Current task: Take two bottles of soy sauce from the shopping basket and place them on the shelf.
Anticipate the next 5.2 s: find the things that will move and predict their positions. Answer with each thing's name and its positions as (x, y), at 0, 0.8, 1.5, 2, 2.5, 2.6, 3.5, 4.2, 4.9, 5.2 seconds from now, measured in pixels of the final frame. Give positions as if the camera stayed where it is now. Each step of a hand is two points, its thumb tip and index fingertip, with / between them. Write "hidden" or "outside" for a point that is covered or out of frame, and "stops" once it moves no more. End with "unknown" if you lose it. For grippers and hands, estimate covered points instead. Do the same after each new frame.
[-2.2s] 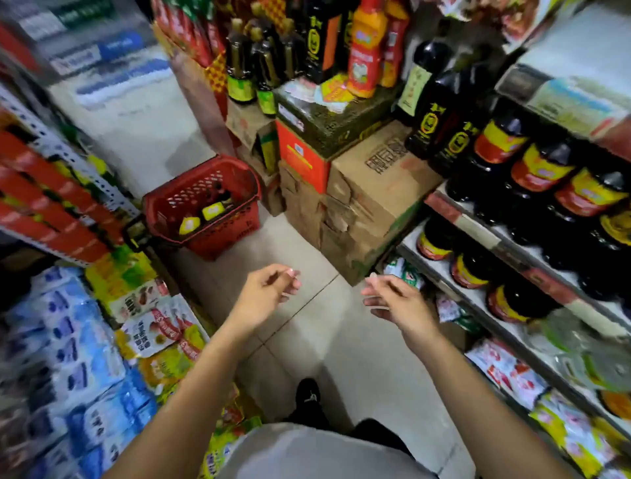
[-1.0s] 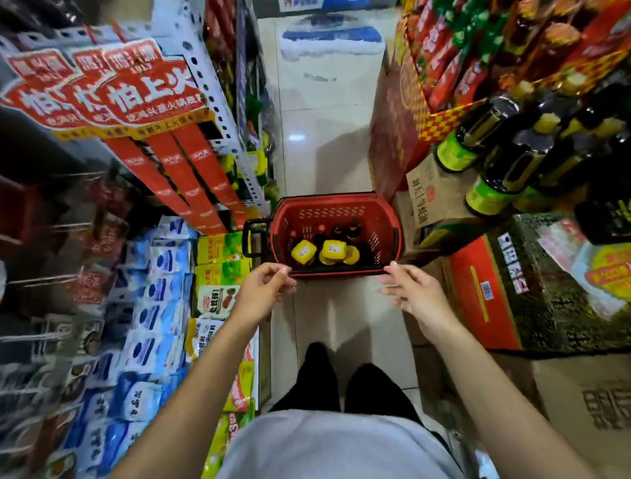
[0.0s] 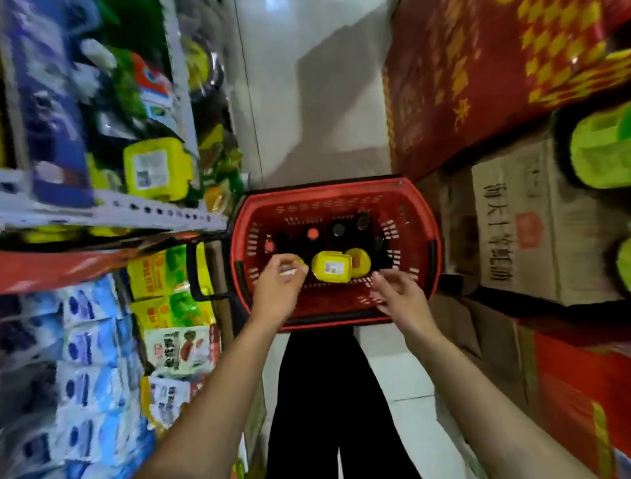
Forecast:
soy sauce bottle with yellow label and black cap: (337, 235) (337, 234) (340, 224) (395, 217) hidden hidden hidden hidden hidden hidden
soy sauce bottle with yellow label and black cap: (360, 228) (360, 228) (376, 224) (491, 257) outside outside hidden hidden hidden hidden
left hand: (304, 267)/(300, 261) (342, 238)/(342, 220) (348, 234)/(341, 208) (428, 231)/(409, 199) unknown
right hand: (373, 271)/(374, 273) (353, 226)/(359, 217) (370, 228)/(377, 216) (505, 247)/(510, 226) outside unknown

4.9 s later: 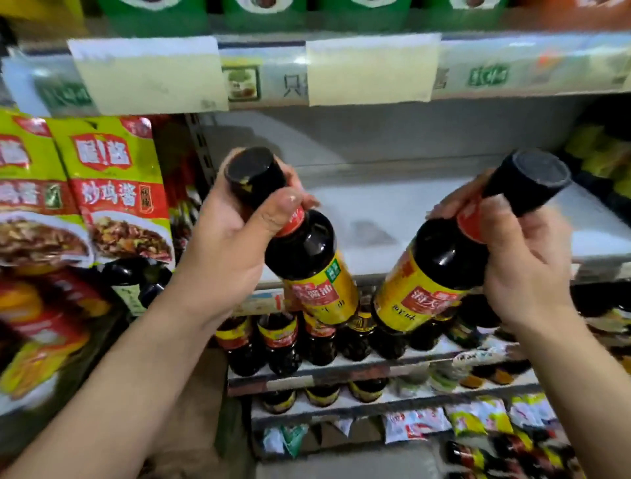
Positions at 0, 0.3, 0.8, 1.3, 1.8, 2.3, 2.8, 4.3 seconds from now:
soy sauce bottle with yellow label and black cap: (304, 252) (295, 209) (298, 200) (300, 192) (300, 190) (295, 190) (293, 191) (248, 173)
soy sauce bottle with yellow label and black cap: (449, 257) (422, 205) (394, 198) (380, 187) (382, 188) (382, 186) (381, 187) (310, 169)
left hand: (303, 194)/(290, 174) (315, 146)/(290, 134) (315, 159)/(304, 143) (324, 168)/(314, 137) (322, 148)/(319, 130) (319, 184)/(276, 133) (308, 247)/(287, 205) (270, 210)/(245, 179)
right hand: (489, 185)/(447, 204) (443, 136)/(435, 147) (393, 152)/(389, 156) (344, 157)/(366, 137) (359, 138)/(375, 128) (364, 188)/(397, 132) (360, 248)/(373, 201) (297, 205)/(316, 169)

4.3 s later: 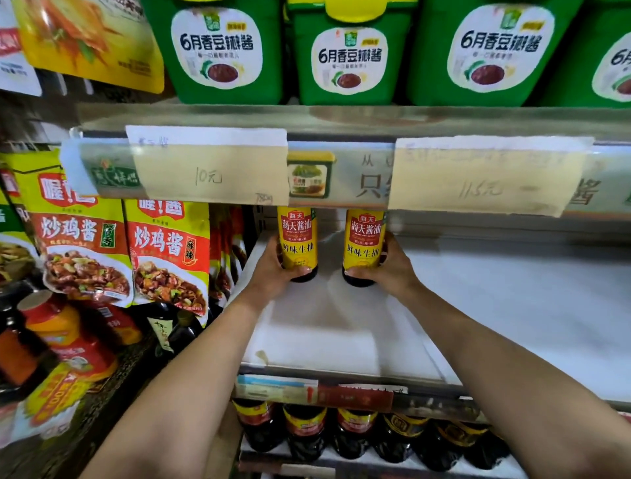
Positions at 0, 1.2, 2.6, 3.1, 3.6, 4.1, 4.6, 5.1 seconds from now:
soy sauce bottle with yellow label and black cap: (297, 229) (296, 205) (298, 218) (298, 218) hidden hidden hidden hidden
soy sauce bottle with yellow label and black cap: (365, 233) (356, 208) (359, 221) (359, 221) hidden hidden hidden hidden
left hand: (314, 273)/(293, 235) (306, 248)/(289, 224) (276, 289)/(276, 287) outside unknown
right hand: (344, 271)/(370, 231) (339, 246)/(361, 227) (340, 295)/(344, 287) outside outside outside outside outside

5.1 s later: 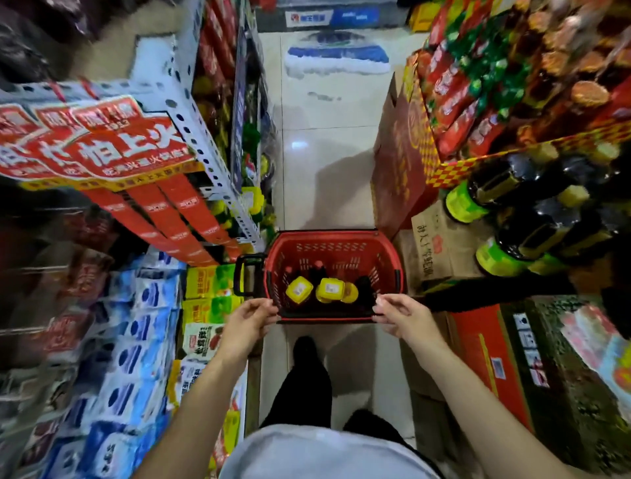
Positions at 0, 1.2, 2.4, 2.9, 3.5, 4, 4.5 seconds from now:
soy sauce bottle with maroon label and orange cap: (291, 274) (291, 274) (296, 264) (302, 245) (296, 216) (316, 198) (365, 186)
soy sauce bottle with maroon label and orange cap: (318, 271) (318, 271) (324, 265) (328, 247) (338, 223) (376, 213) (439, 216)
left hand: (270, 300)/(274, 304) (295, 274)/(283, 266) (299, 268)/(294, 260) (304, 250)/(301, 240) (300, 222)/(296, 209) (320, 198)/(320, 181) (373, 175)/(372, 165)
right hand: (378, 300)/(375, 298) (321, 271)/(330, 262) (318, 267)/(323, 261) (321, 250)/(327, 242) (331, 222)/(338, 210) (372, 204)/(378, 196) (439, 197)/(451, 179)

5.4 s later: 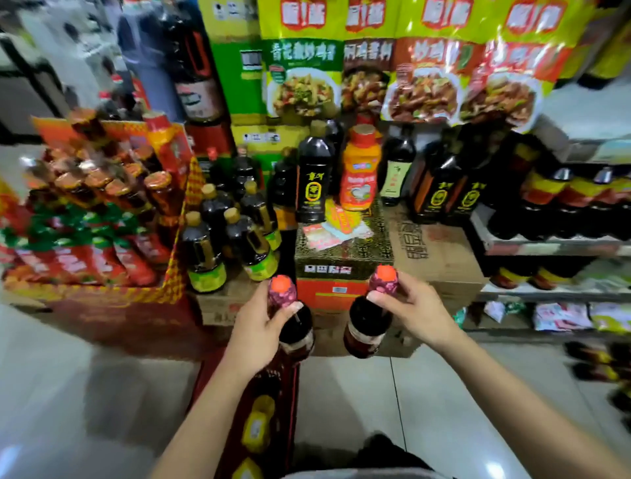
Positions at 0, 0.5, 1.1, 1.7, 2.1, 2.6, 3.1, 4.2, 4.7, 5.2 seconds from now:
soy sauce bottle with maroon label and orange cap: (293, 322) (442, 301) (610, 287) outside outside outside outside outside outside outside
soy sauce bottle with maroon label and orange cap: (370, 316) (519, 327) outside outside outside outside outside outside outside outside
left hand: (299, 300)/(291, 282) (453, 281)/(453, 269) outside/(629, 243) outside outside outside outside outside outside outside
right hand: (365, 292)/(371, 288) (518, 299)/(530, 294) outside outside outside outside outside outside outside outside

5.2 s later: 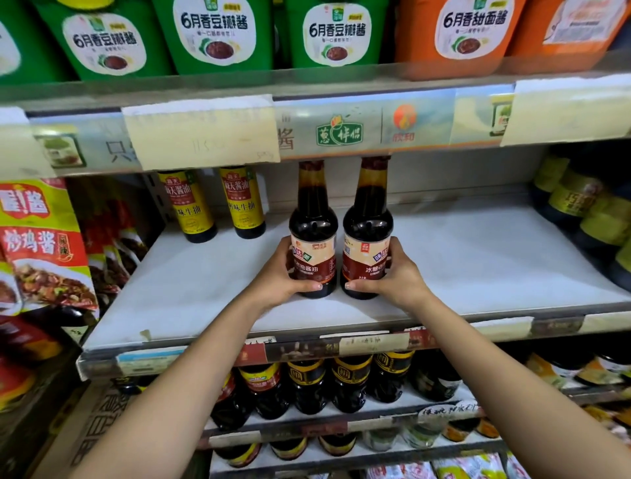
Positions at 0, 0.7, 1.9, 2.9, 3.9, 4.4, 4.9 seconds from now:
soy sauce bottle with maroon label and orange cap: (313, 231) (309, 231) (297, 201) (297, 198) (297, 209) (297, 202) (298, 192)
soy sauce bottle with maroon label and orange cap: (367, 229) (362, 229) (342, 198) (336, 195) (338, 205) (339, 198) (340, 188)
left hand: (323, 286)/(307, 239) (322, 293)/(301, 247) (312, 250)/(287, 220) (306, 229)/(281, 210) (304, 227)/(280, 212) (305, 227)/(280, 209) (279, 260)/(286, 254)
right hand: (346, 283)/(371, 244) (342, 286)/(367, 244) (328, 244)/(351, 209) (325, 226)/(343, 203) (328, 223)/(347, 203) (329, 222)/(349, 200) (343, 252)/(344, 243)

